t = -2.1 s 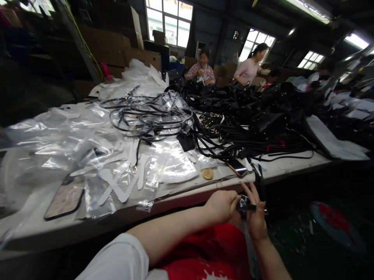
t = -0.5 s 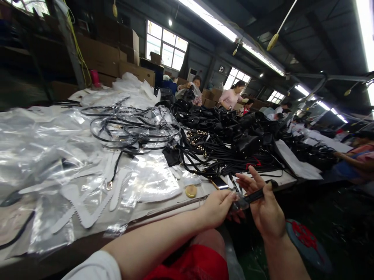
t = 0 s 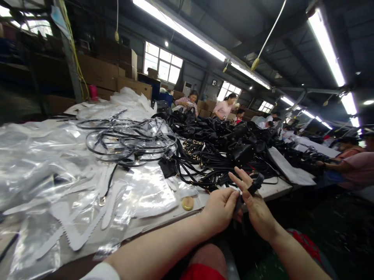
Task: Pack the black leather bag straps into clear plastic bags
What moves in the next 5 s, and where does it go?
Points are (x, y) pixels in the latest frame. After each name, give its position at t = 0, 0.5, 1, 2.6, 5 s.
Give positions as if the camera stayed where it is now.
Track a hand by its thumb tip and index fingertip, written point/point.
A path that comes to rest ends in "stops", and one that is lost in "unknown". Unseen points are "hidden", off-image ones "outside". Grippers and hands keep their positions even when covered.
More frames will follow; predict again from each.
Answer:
black leather strap: (251, 187) (250, 197) (257, 187) (274, 176) (149, 111)
clear plastic sleeve bag: (239, 212) (237, 213) (237, 214) (246, 205) (148, 109)
left hand: (239, 191)/(239, 208) (233, 193)/(234, 209) (238, 192)/(237, 209) (245, 179)/(244, 192) (85, 253)/(99, 242)
right hand: (243, 191)/(231, 177) (245, 189)/(232, 182) (262, 176)/(243, 169) (290, 149)/(267, 154) (164, 109)/(175, 100)

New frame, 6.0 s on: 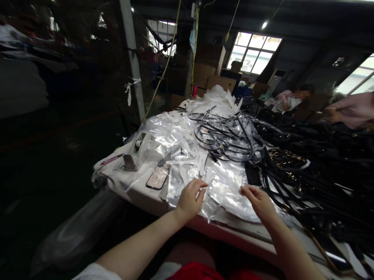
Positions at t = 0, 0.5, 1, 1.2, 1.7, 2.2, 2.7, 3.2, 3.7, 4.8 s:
clear plastic sleeve bag: (231, 191) (273, 236) (259, 260) (268, 272) (272, 260) (268, 260) (266, 263) (270, 253) (269, 259) (268, 266)
left hand: (204, 189)/(208, 186) outside/(282, 277) (284, 222)/(273, 233) (289, 252)/(284, 267) (279, 267)/(275, 261) (272, 246)/(273, 241) (264, 264)/(269, 262) (274, 265)/(267, 266) (267, 272)/(264, 273) outside/(268, 279)

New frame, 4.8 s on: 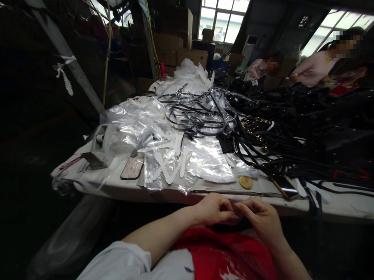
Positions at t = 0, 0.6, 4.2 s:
clear plastic sleeve bag: (234, 212) (233, 208) (267, 234)
left hand: (238, 220)/(235, 221) (238, 216)/(235, 218) (267, 263)/(261, 269)
right hand: (237, 204)/(238, 211) (238, 205)/(237, 207) (344, 194)/(323, 192)

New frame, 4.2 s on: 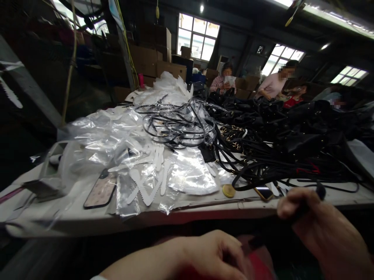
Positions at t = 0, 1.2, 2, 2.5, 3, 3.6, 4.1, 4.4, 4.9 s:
clear plastic sleeve bag: (247, 249) (231, 220) (234, 228) (241, 228) (246, 230) (244, 221) (232, 214) (229, 210) (228, 208)
black leather strap: (286, 220) (276, 216) (269, 213) (265, 212) (261, 212) (266, 202) (252, 204) (244, 201) (238, 196)
left hand: outside (226, 230)/(225, 232) (231, 233)/(229, 245) (234, 219)/(238, 235) (246, 225)/(241, 238) (242, 207)/(240, 223) (232, 201)/(232, 215) (227, 200)/(226, 214) (224, 201)/(223, 214)
right hand: (301, 195)/(287, 195) (308, 210)/(298, 209) unknown

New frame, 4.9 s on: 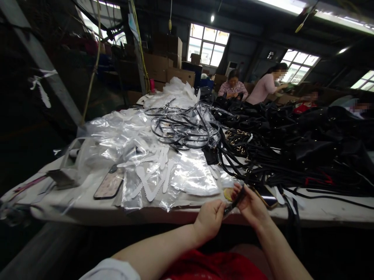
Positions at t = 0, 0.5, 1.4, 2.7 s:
clear plastic sleeve bag: (228, 210) (225, 208) (239, 200) (276, 184)
black leather strap: (238, 199) (233, 196) (254, 186) (289, 170)
left hand: (224, 203)/(222, 216) (221, 199)/(222, 213) (239, 186)/(237, 201) (282, 161)/(280, 179)
right hand: (240, 186)/(236, 185) (233, 186)/(229, 188) (267, 174)/(264, 168) (301, 156)/(279, 150)

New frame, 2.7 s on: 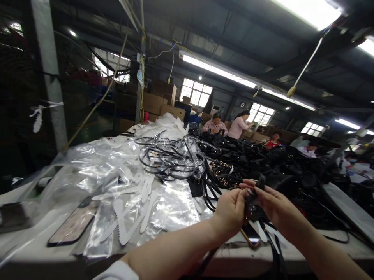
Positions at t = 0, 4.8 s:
clear plastic sleeve bag: (245, 212) (197, 130)
black leather strap: (252, 198) (197, 132)
left hand: (246, 191)/(248, 208) (140, 229)/(150, 223)
right hand: (256, 186)/(245, 182) (205, 130)/(206, 130)

